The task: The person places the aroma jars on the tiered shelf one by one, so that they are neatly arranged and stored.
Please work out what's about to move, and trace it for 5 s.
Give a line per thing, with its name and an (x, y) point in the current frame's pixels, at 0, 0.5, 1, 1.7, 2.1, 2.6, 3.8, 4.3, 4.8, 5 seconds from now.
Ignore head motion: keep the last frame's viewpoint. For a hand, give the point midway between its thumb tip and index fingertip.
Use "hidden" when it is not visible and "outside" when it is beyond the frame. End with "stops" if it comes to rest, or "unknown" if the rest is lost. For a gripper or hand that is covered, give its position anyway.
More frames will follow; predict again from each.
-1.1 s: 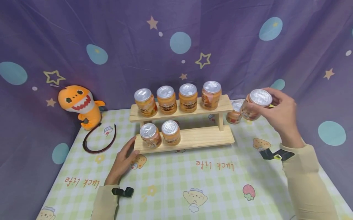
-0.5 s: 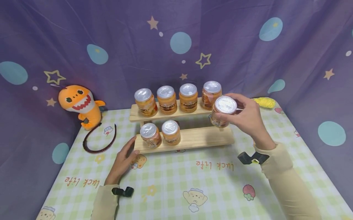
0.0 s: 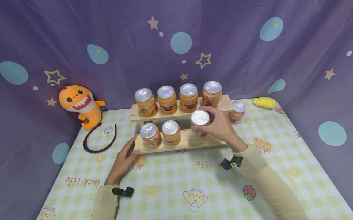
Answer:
orange aroma jar with silver lid: (200, 123) (192, 130) stops
orange aroma jar with silver lid: (237, 112) (237, 112) (237, 112) (237, 112) (237, 112) (236, 113) (239, 114) (249, 110) (250, 107) (244, 108)
right hand: (192, 119) (185, 125) (184, 126) (225, 106) (243, 98) (235, 105) (235, 107) (244, 104) (244, 100) (238, 102)

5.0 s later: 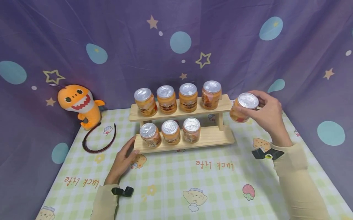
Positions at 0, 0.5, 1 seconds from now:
orange aroma jar with silver lid: (244, 108) (226, 117) (216, 126)
right hand: (238, 101) (219, 112) (209, 122)

